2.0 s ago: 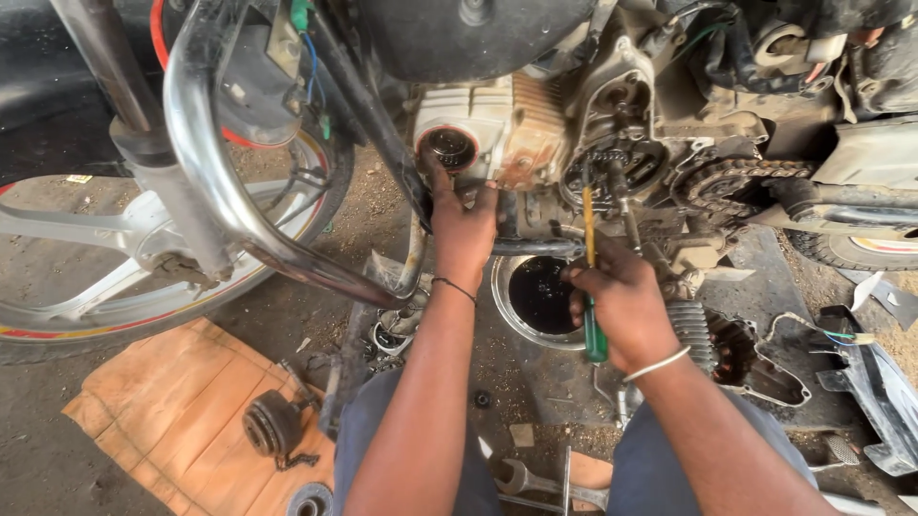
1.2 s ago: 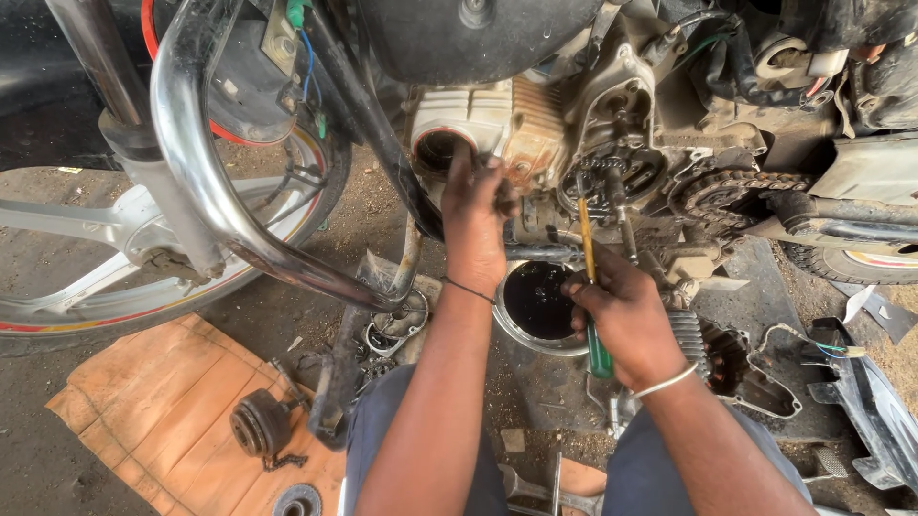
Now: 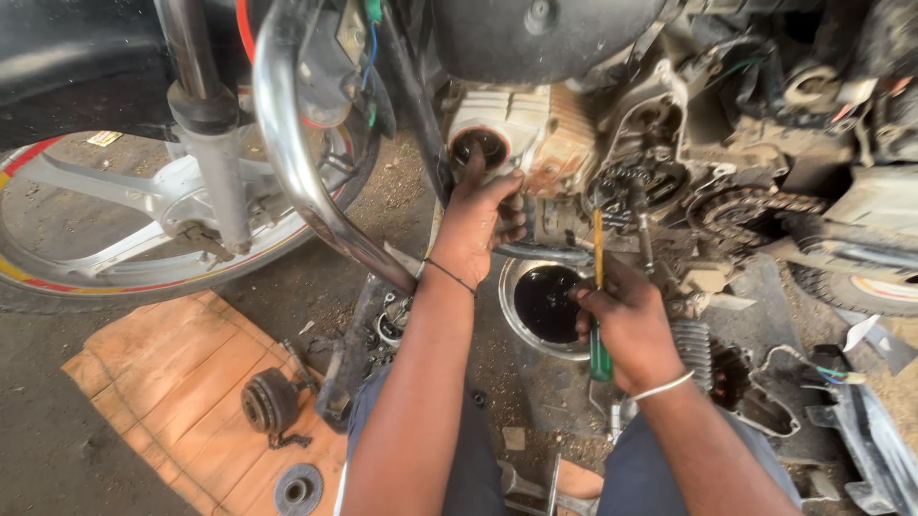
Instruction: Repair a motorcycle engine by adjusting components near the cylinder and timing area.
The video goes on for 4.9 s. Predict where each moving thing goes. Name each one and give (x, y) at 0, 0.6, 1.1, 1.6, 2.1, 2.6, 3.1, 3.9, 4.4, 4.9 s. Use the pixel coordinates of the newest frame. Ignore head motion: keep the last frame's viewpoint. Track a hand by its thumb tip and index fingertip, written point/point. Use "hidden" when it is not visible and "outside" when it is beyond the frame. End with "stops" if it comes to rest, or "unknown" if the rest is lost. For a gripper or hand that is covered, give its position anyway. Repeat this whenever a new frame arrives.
screwdriver with green handle and yellow shaft: (600, 282) (595, 288) (592, 290) (600, 287) (607, 288) (600, 273) (601, 261) (592, 266) (597, 266) (590, 263)
left hand: (519, 179)/(487, 146) (506, 195)/(465, 137) (507, 193)/(470, 134) (518, 196)/(476, 144) (516, 198)/(475, 139) (518, 201)/(472, 142) (518, 186)/(465, 138) (518, 189)/(463, 142) (515, 190)/(459, 139) (524, 187)/(462, 137)
right hand: (581, 295)/(592, 254) (576, 301)/(590, 254) (575, 303)/(591, 255) (584, 301)/(598, 254) (590, 299)/(606, 258) (590, 284)/(607, 242) (583, 274)/(595, 242) (574, 272)/(584, 244) (578, 270)/(606, 230) (575, 266)/(589, 235)

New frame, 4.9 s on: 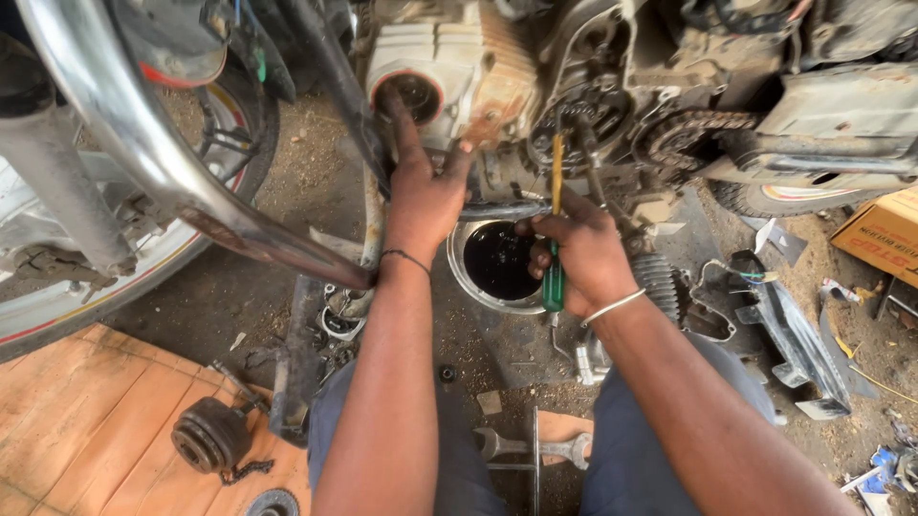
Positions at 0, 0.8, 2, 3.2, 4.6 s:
screwdriver with green handle and yellow shaft: (555, 215) (600, 222) (637, 211) (624, 218) (580, 221)
left hand: (471, 141)/(386, 87) (478, 153)/(406, 88) (533, 179)/(525, 156) (538, 226)/(528, 202) (548, 217)/(539, 181)
right hand: (542, 222)/(548, 184) (586, 223)/(574, 217) (628, 204)/(610, 193) (618, 210)/(612, 203) (564, 214)/(555, 218)

